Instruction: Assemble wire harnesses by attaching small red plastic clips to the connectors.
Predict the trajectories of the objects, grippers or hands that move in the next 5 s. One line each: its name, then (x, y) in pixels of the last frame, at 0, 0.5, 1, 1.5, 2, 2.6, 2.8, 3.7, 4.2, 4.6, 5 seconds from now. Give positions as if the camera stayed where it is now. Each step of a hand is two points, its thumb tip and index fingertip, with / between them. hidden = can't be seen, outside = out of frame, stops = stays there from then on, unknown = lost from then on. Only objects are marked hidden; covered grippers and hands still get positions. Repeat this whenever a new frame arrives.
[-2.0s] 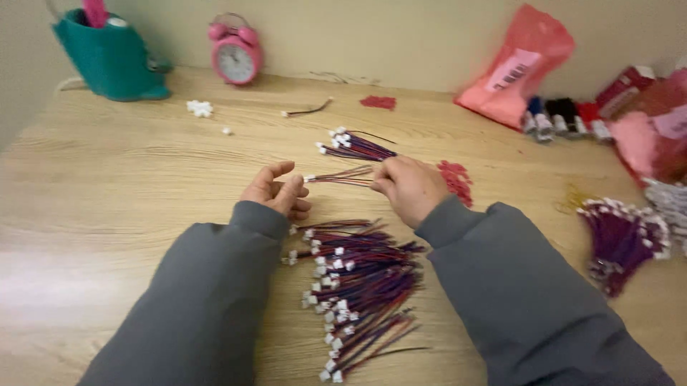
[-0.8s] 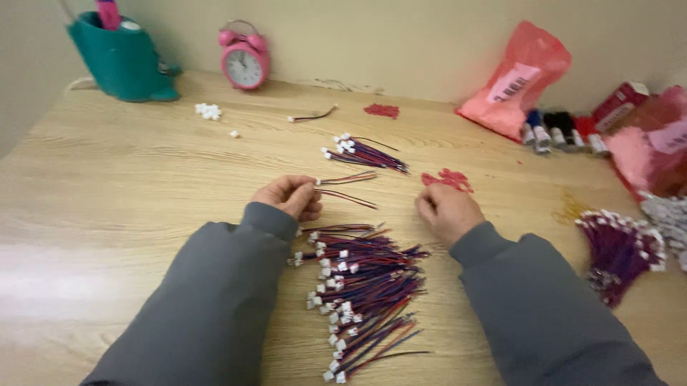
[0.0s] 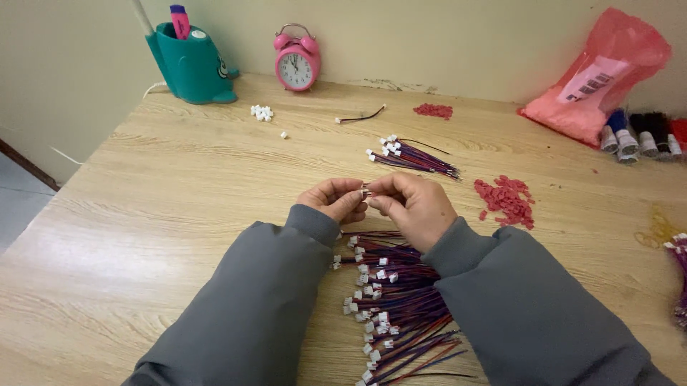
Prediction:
wire harness with white connector: (374, 195) (375, 202) (381, 200) (385, 202) (386, 203) (377, 218) stops
wire harness with white connector: (367, 183) (367, 183) (367, 183) (367, 183) (367, 183) (367, 183) (367, 183) (372, 186) (376, 202) (391, 210) (387, 207)
left hand: (359, 195)/(359, 186) (363, 198)/(360, 180) (362, 194)/(367, 192) (363, 194)/(366, 202) (359, 193)/(359, 202) (362, 198)/(365, 203) (368, 201)/(368, 204) (348, 210)/(358, 198) (362, 198)/(363, 194) (361, 202)/(358, 193) (358, 202)/(359, 192)
right hand: (374, 199)/(370, 190) (370, 202)/(371, 198) (367, 199)/(365, 195) (363, 203)/(367, 193) (366, 197)/(365, 191) (367, 207)/(369, 196) (372, 207)/(376, 196) (386, 188)/(389, 184) (393, 190)/(406, 189) (509, 254)/(514, 246) (499, 243)/(503, 243)

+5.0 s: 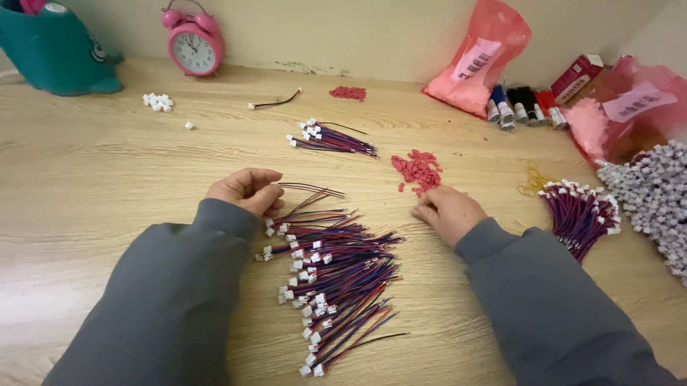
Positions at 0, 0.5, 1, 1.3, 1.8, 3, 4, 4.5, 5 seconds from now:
small red plastic clip: (414, 212) (378, 169) (313, 173) (314, 173) (311, 173) (309, 178) (296, 184) (293, 185) (294, 191)
left hand: (280, 188)/(280, 178) (283, 185)/(284, 179) (282, 183)/(282, 177) (282, 185)/(282, 178) (284, 185)/(286, 180) (285, 186)/(287, 179) (292, 184)/(288, 174) (291, 185)/(288, 171) (294, 192)/(292, 173)
right hand: (416, 210)/(420, 209) (379, 163)/(379, 171) (316, 178)/(313, 168) (313, 177)/(314, 169) (311, 174)/(311, 171) (309, 183)/(310, 170) (297, 188)/(290, 179) (296, 186)/(287, 179) (293, 194)/(288, 185)

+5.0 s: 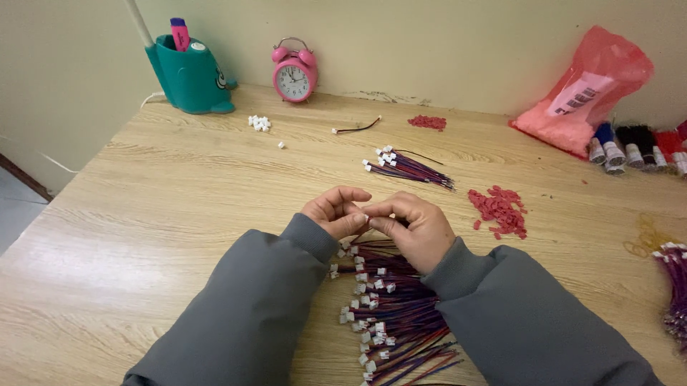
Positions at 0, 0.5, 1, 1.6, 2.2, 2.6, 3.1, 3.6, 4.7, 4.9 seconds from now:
wire harness with white connector: (386, 219) (389, 219) (381, 213) (381, 228) (377, 248) (377, 248) hidden hidden hidden hidden
wire harness with white connector: hidden hidden hidden (388, 186) (376, 202) (378, 215) (378, 224) (379, 223) (380, 213) (364, 206)
small red plastic clip: hidden hidden hidden hidden hidden (474, 224) (474, 224) (465, 222) (393, 201) (363, 202)
left hand: (366, 216)/(366, 198) (372, 220)/(377, 202) (362, 210)/(366, 196) (384, 236)/(381, 228) (353, 200)/(354, 191) (358, 206)/(356, 203) (355, 203)/(355, 202) (356, 205)/(355, 202) (361, 206)/(359, 201) (358, 198)/(355, 193)
right hand: (367, 220)/(364, 210) (369, 222)/(370, 213) (383, 198)/(379, 194) (398, 186)/(401, 182) (393, 203)/(396, 203) (504, 217)/(505, 211) (479, 231)/(476, 225) (462, 224)/(465, 220) (398, 209)/(398, 194) (368, 211)/(368, 194)

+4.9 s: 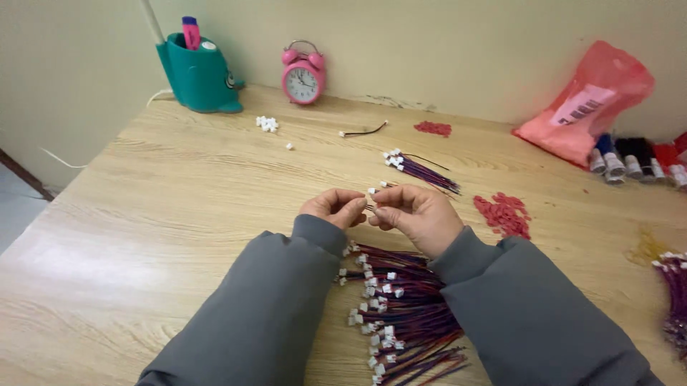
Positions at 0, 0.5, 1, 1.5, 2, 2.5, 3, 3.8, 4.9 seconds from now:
wire harness with white connector: (371, 209) (395, 210) (396, 211) (394, 212) (394, 213) (394, 214) (398, 214) (379, 238) (379, 238)
wire harness with white connector: (378, 190) (378, 190) (378, 190) (378, 190) (378, 190) (378, 190) (378, 190) (381, 202) (393, 218)
left hand: (365, 201)/(362, 196) (364, 200)/(362, 193) (365, 202)/(364, 196) (361, 204)/(364, 211) (363, 202)/(365, 211) (366, 206)/(366, 214) (370, 208)/(370, 215) (358, 209)/(352, 185) (358, 202)/(359, 200)
right hand: (376, 214)/(376, 197) (373, 212)/(373, 201) (371, 213)/(372, 204) (369, 211)/(369, 202) (371, 209)/(366, 201) (369, 214)/(370, 206) (371, 214)/(374, 205) (388, 202)/(395, 205) (465, 223)/(469, 222)

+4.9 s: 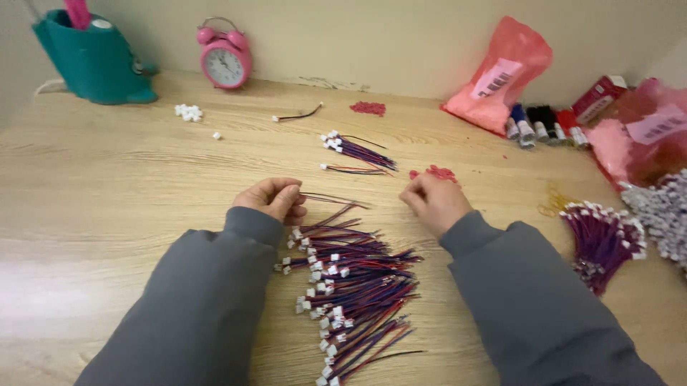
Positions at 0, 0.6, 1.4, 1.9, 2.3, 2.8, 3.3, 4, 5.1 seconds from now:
wire harness with white connector: (331, 198) (306, 190) (307, 193) (324, 190) stops
right hand: (404, 196)/(408, 194) (314, 191)/(312, 183) (306, 198)/(306, 185) stops

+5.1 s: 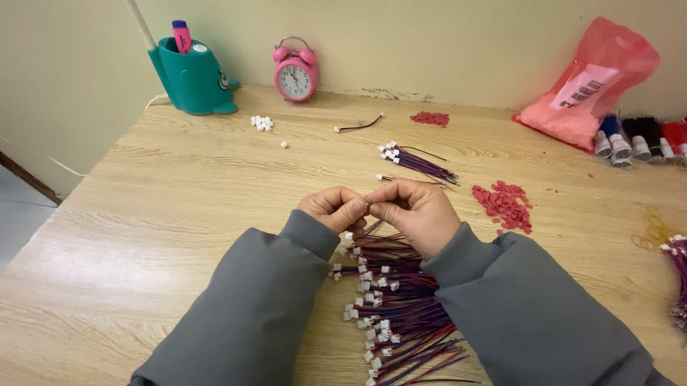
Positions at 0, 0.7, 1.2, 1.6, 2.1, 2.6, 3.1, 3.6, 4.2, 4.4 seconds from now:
wire harness with white connector: (381, 204) (383, 204) (383, 202) (384, 203) (382, 202) (383, 204) (364, 207) (366, 210) stops

